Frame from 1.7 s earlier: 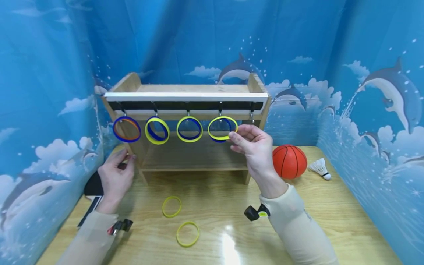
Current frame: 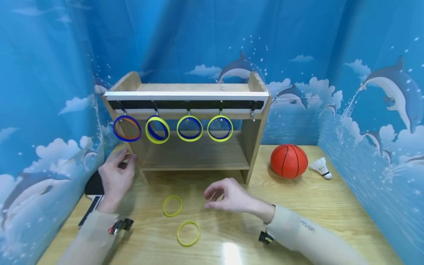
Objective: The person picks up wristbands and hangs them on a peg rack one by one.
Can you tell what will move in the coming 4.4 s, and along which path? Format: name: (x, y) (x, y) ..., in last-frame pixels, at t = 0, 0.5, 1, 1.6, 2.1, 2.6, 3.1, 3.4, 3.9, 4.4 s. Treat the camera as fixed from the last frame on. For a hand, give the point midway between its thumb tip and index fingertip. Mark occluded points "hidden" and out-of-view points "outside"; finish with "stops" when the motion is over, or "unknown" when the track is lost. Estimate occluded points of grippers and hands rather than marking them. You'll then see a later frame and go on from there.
yellow wristband: (188, 233) (188, 233) (188, 233) (192, 234) (195, 228) (203, 211) (221, 195) (235, 175) (254, 147) (260, 126)
right hand: (204, 203) (195, 223) (192, 225) (194, 223) (198, 218) (208, 204) (228, 188) (246, 170) (268, 145) (274, 129)

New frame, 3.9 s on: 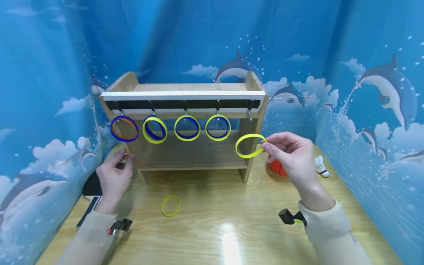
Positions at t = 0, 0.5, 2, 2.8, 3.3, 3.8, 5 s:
yellow wristband: (251, 146) (257, 125) (251, 128) stops
right hand: (265, 144) (271, 128) (261, 137) (213, 185) (181, 206) (175, 204) (179, 199)

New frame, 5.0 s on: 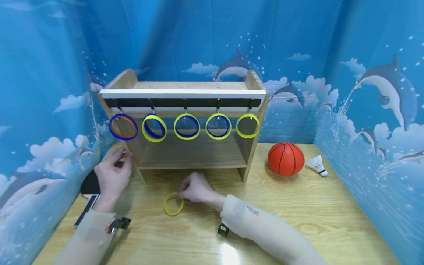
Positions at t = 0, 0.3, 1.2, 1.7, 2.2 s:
yellow wristband: (174, 204) (176, 203) (192, 189) (212, 165) (243, 133)
right hand: (178, 198) (180, 196) (199, 185) (222, 162) (254, 131)

